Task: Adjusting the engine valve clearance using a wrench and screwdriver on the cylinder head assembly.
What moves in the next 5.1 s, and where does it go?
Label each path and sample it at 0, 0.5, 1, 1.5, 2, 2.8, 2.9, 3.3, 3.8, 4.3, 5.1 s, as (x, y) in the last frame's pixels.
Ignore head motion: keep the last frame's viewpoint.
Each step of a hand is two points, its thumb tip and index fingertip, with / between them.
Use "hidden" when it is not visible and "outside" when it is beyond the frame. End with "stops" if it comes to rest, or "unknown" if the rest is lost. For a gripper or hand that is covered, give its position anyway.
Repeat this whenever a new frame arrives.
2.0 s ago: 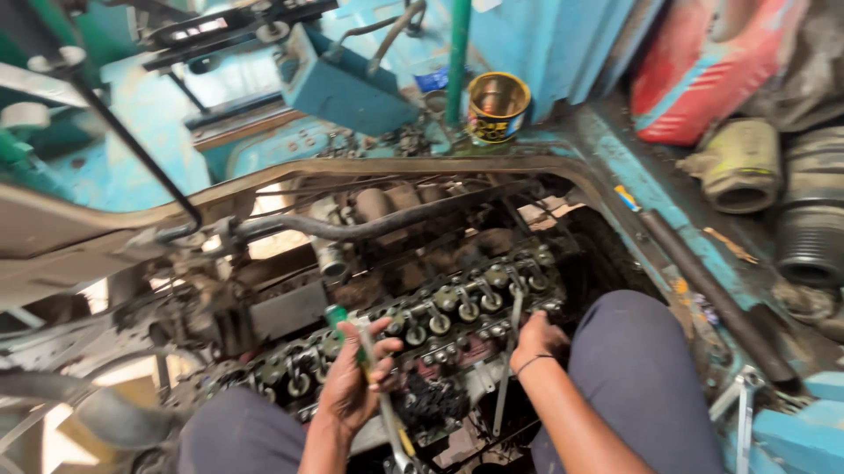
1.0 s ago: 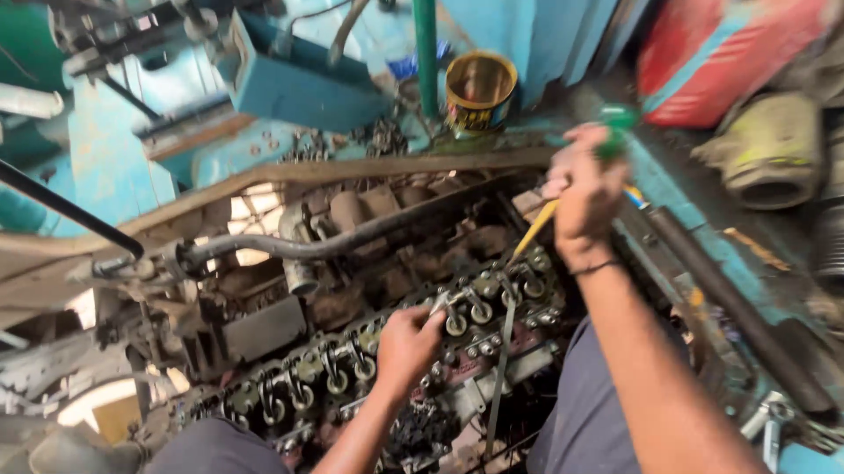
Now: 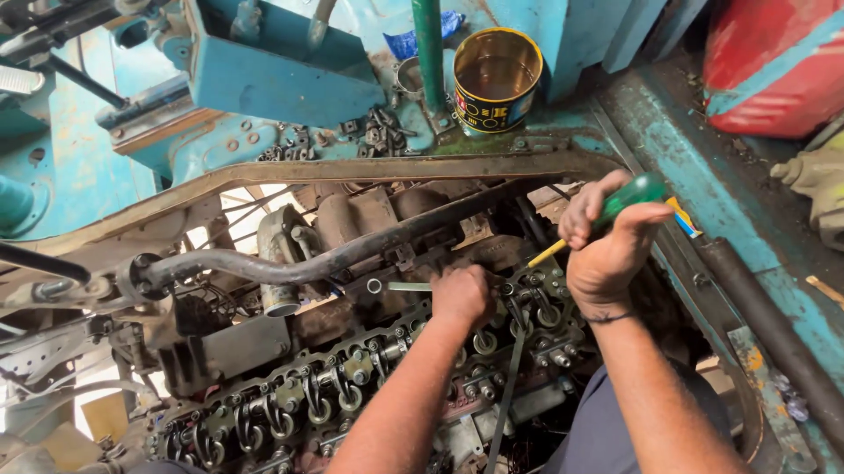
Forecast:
green-handled screwdriver with yellow shaft: (580, 230) (551, 244) (556, 248) (553, 246) (521, 247) (523, 242) (525, 241) (530, 248) (535, 243) (535, 238) (544, 227)
silver ring wrench: (435, 287) (436, 312) (437, 316) (439, 315) (439, 317) (463, 329) (464, 329) (485, 323) (488, 317) (429, 290) (447, 307)
left hand: (492, 288)/(478, 282) (494, 295)/(502, 278) (493, 302)/(507, 278) (494, 299)/(508, 277) (495, 299)/(505, 281) (503, 299)/(503, 274) (501, 300)/(501, 274) (492, 320)/(493, 292) (473, 336)/(485, 296) (445, 300)/(472, 279) (451, 320)/(478, 280)
right hand: (672, 208)/(600, 209) (604, 219)/(556, 240) (579, 215)/(562, 248) (569, 220)/(553, 249) (536, 215)/(507, 222) (501, 233)/(530, 222) (503, 234)/(531, 222) (509, 238)/(526, 224) (520, 228)/(535, 210) (518, 226)/(532, 209) (525, 219)/(539, 204)

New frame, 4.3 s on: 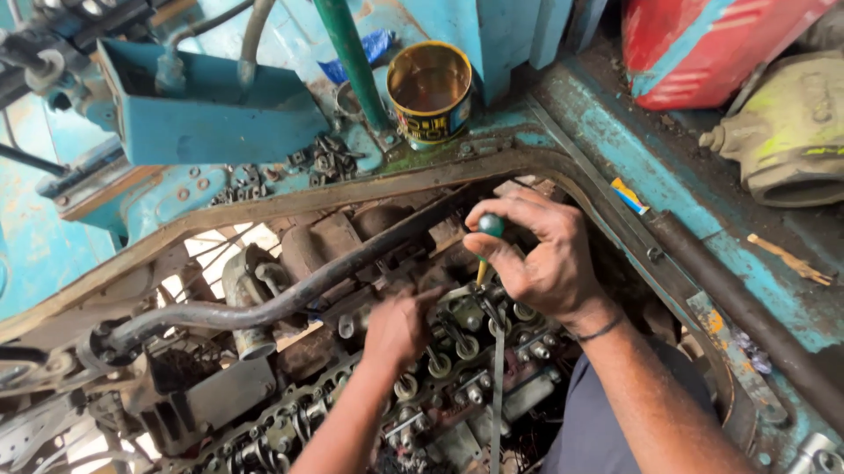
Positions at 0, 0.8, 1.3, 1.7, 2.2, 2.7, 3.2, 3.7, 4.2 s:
green-handled screwdriver with yellow shaft: (485, 250) (492, 239) (509, 274) (335, 379) (259, 362) (290, 353) (309, 352) stops
silver ring wrench: (406, 307) (426, 320) (416, 325) (285, 457) (219, 455) (242, 434) (258, 427) (258, 422) (262, 420)
long thin metal feeler gauge: (497, 402) (497, 402) (497, 402) (497, 402) (501, 396) (511, 387) (502, 394) (497, 406) (498, 408)
left hand: (423, 314)/(447, 289) (432, 333)/(453, 289) (430, 329)/(452, 292) outside/(309, 411) (231, 460)/(231, 401) (253, 438)/(256, 379) (269, 436)/(273, 378) (268, 432)/(273, 374) (268, 428)/(277, 372)
right hand: (467, 241)/(478, 223) (473, 233)/(484, 216) (502, 247)/(501, 225) (486, 345)/(498, 306) (506, 325)/(499, 331) (515, 331)/(511, 338) (510, 347)/(500, 347) (506, 370)/(500, 364) (507, 356)/(502, 350)

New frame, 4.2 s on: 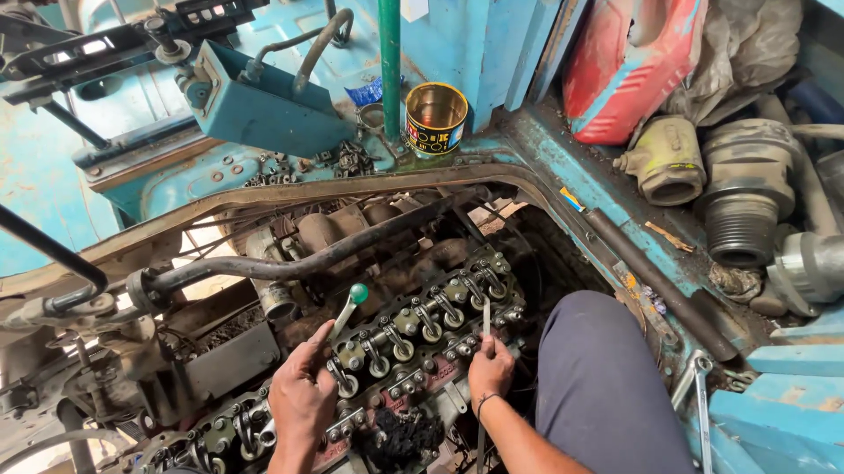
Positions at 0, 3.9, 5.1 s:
long thin metal feeler gauge: (484, 375) hidden (487, 347)

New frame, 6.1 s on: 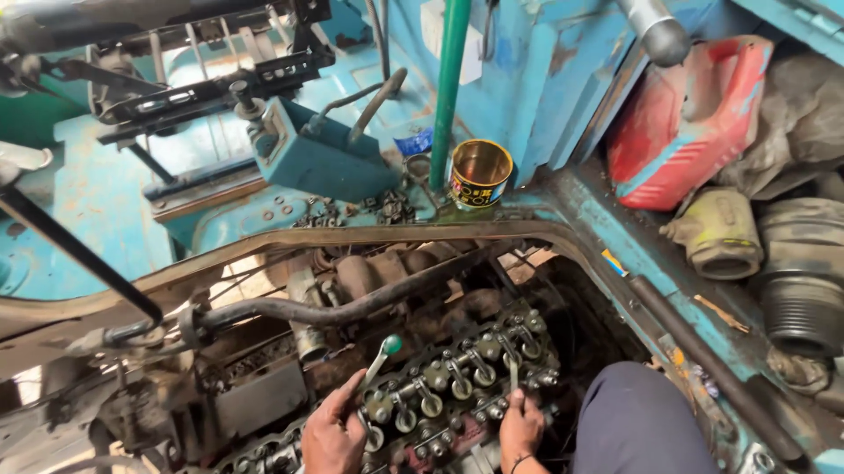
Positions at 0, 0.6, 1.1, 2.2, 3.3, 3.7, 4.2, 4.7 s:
green-handled screwdriver with yellow shaft: (385, 354) (402, 357) (492, 319) (551, 286) (553, 287) (555, 277) (550, 277) (546, 278)
silver ring wrench: (351, 403) (364, 410) (444, 363) (489, 333) (481, 336) (451, 331) (449, 322) (450, 320)
left hand: (350, 411)/(360, 369) (362, 417)/(375, 373) (440, 383)/(457, 336) (496, 338)/(516, 300) (489, 334)/(505, 307) (468, 332)/(477, 320) (457, 327)/(471, 320) (458, 322)/(469, 316)
right hand: (517, 384)/(509, 393) (526, 392)/(515, 401) (503, 330)/(504, 285) (548, 276)/(558, 263) (551, 280)/(566, 253) (554, 274)/(569, 250) (549, 276)/(563, 249) (544, 277)/(559, 252)

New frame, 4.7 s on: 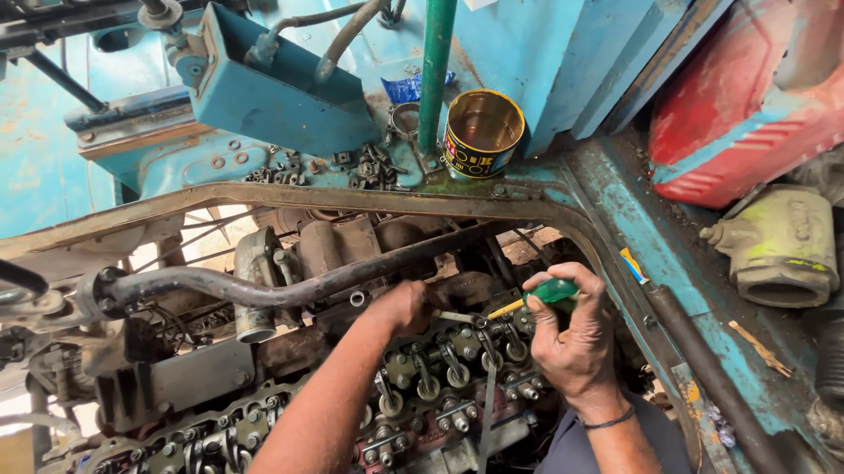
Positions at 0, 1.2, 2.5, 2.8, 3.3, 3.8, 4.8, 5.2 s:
green-handled screwdriver with yellow shaft: (533, 299) (528, 290) (533, 293) (527, 279) (536, 280) stops
silver ring wrench: (421, 311) (422, 324) (444, 361) (426, 325) (427, 327) (430, 339) (444, 362) (449, 367)
left hand: (429, 315)/(444, 308) (407, 334)/(397, 341) (444, 368)/(421, 372) (422, 326)/(396, 327) (420, 329)/(397, 339) (424, 342)/(396, 362) (437, 372)/(415, 395) (443, 377)/(425, 403)
right hand: (531, 295)/(556, 269) (573, 247)/(551, 278) (569, 245)/(556, 280) (561, 237)/(551, 270) (569, 236)/(557, 269) stops

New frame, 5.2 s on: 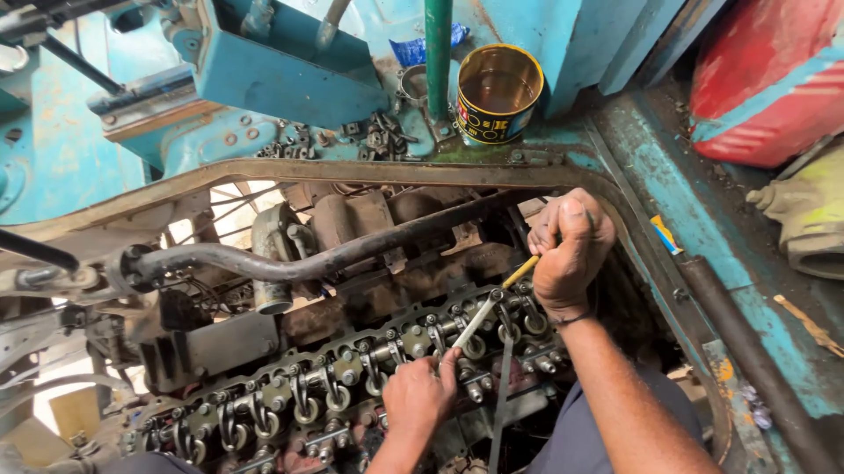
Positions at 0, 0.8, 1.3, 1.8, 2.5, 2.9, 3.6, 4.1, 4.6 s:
green-handled screwdriver with yellow shaft: (541, 258) (549, 282) (553, 290) (560, 277) (499, 328) (435, 394) (441, 390) (438, 387) (429, 375)
silver ring wrench: (462, 340) (460, 349) (459, 351) (451, 346) (436, 317) (422, 321) stops
left hand: (455, 350)/(438, 374) (451, 360)/(440, 372) (448, 362)/(446, 373) (437, 358)/(432, 364) (423, 320)/(411, 321) (387, 295)/(393, 308) (382, 293)/(389, 305) (384, 296)/(392, 303) (400, 295)/(395, 305)
right hand: (576, 200)/(562, 234) (580, 238)/(568, 274) (602, 250)/(591, 283) (607, 240)/(594, 271) (556, 312)/(546, 344) (420, 387)/(429, 397) (444, 449)/(457, 439) (415, 413)/(439, 412) (396, 373)/(418, 387)

